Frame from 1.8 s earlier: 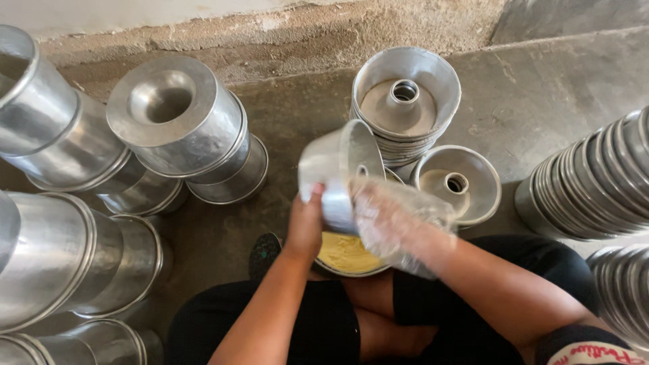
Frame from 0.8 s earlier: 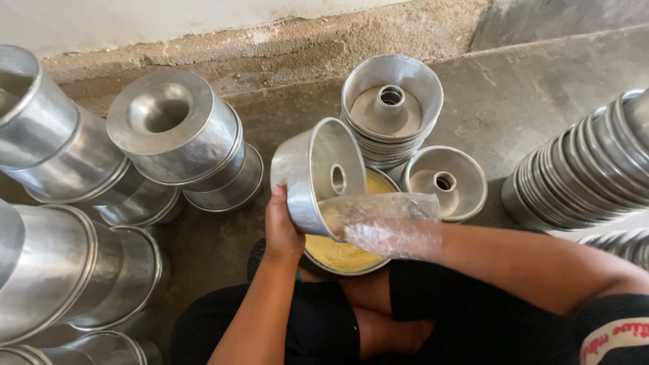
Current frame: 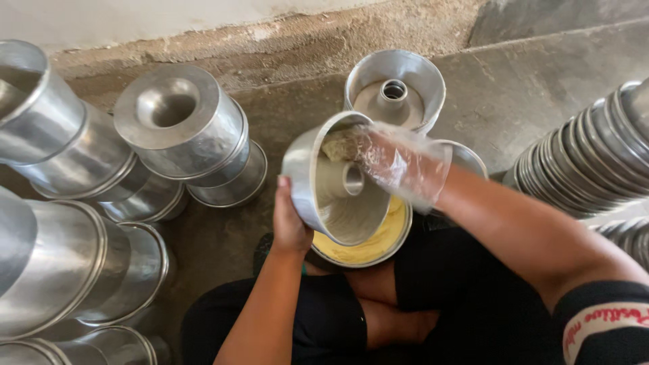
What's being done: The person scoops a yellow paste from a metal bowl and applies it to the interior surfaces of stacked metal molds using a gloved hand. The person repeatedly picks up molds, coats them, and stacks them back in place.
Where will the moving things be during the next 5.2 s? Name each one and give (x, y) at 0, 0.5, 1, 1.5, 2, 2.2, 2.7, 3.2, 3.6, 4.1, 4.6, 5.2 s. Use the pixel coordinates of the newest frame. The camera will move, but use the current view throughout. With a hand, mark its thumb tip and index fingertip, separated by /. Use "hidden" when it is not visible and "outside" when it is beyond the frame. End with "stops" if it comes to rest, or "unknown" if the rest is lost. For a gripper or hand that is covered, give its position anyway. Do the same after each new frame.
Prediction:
greased aluminum tube mold: (337, 178) (311, 167) (239, 86) (135, 76) (141, 88) (141, 88) (141, 88) (149, 90) (144, 79) (134, 60) (123, 59) (123, 53)
tower of aluminum tube molds: (193, 140) (193, 140) (193, 140) (193, 140) (193, 140) (193, 140) (193, 140) (209, 157) (205, 146) (200, 129) (193, 122) (191, 117)
yellow greasing sponge: (341, 146) (341, 171) (262, 95) (141, 61) (118, 36) (170, 18) (352, 158) (354, 179) (354, 177) (354, 171) (357, 179) (352, 177)
left hand: (281, 178)/(306, 164) (255, 186)/(280, 163) (193, 172)/(180, 144) (151, 163)/(123, 144) (166, 177)/(136, 167) (179, 195)/(164, 195) (232, 204)/(217, 216) (247, 205)/(222, 202) (244, 197)/(215, 194) (237, 180)/(207, 181) (224, 170)/(198, 173) (215, 144)/(181, 153)
right hand: (354, 164)/(343, 155) (343, 192)/(335, 182) (316, 82)/(291, 77) (155, 54)/(160, 52) (149, 44)/(144, 28) (197, 43)/(197, 31) (348, 170)/(351, 166) (348, 193)/(351, 187) (347, 190)/(350, 186) (348, 185)/(351, 181) (359, 196)/(353, 192) (350, 189)/(350, 182)

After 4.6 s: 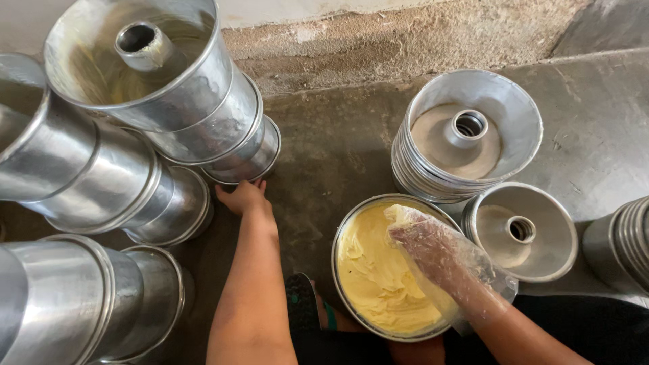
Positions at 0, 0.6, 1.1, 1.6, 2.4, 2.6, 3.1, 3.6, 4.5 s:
greased aluminum tube mold: (138, 57) (138, 51) (135, 42) (134, 42) (137, 45) (137, 45) (129, 45) (125, 43) (130, 40)
tower of aluminum tube molds: (215, 138) (214, 133) (213, 124) stops
yellow greasing sponge: (401, 217) (397, 217) (397, 219) (395, 222) (396, 221) (392, 223) (393, 224) (391, 225) (342, 160)
left hand: (247, 184)/(218, 184) (239, 159)/(200, 166) (240, 148)/(192, 157) (251, 141)/(185, 153) (247, 173)/(228, 192) (255, 168)/(234, 189) (237, 180)/(247, 173) (232, 179)/(243, 172) (243, 173)/(248, 168)
right hand: (402, 239)/(394, 231) (394, 233)/(393, 221) (395, 239)/(395, 229) (396, 243)/(393, 234) (397, 245)/(392, 235) (394, 245)/(392, 236) (400, 250)/(390, 240) (397, 251)/(390, 242) (350, 178)/(342, 169)

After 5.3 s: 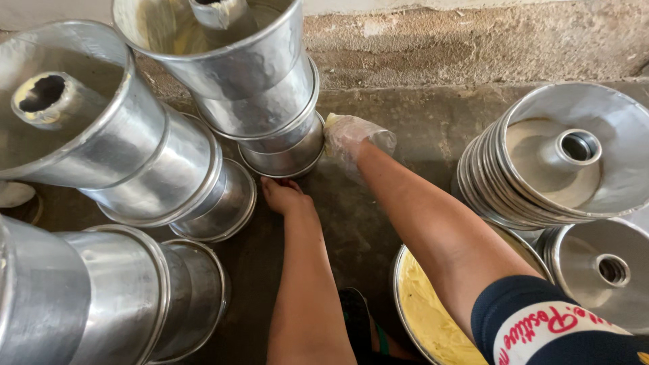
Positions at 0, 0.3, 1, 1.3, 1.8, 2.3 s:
greased aluminum tube mold: (211, 34) (194, 32) outside stops
tower of aluminum tube molds: (266, 122) (256, 118) (249, 106) stops
aluminum tube mold: (576, 150) (576, 150) (576, 150) (576, 150) (584, 151) (615, 150)
yellow greasing sponge: (333, 128) (323, 128) (325, 136) (395, 164) (581, 201) (605, 202)
left hand: (261, 177)/(270, 171) (264, 175)/(259, 168) (266, 179)/(261, 174) (321, 155)/(319, 149) (500, 157)/(465, 147) (496, 150)/(477, 146)
right hand: (334, 145)/(336, 139) (321, 148)/(326, 140) (322, 148)/(324, 139) (397, 181)/(398, 166) (582, 207)/(585, 192) (615, 205)/(614, 185)

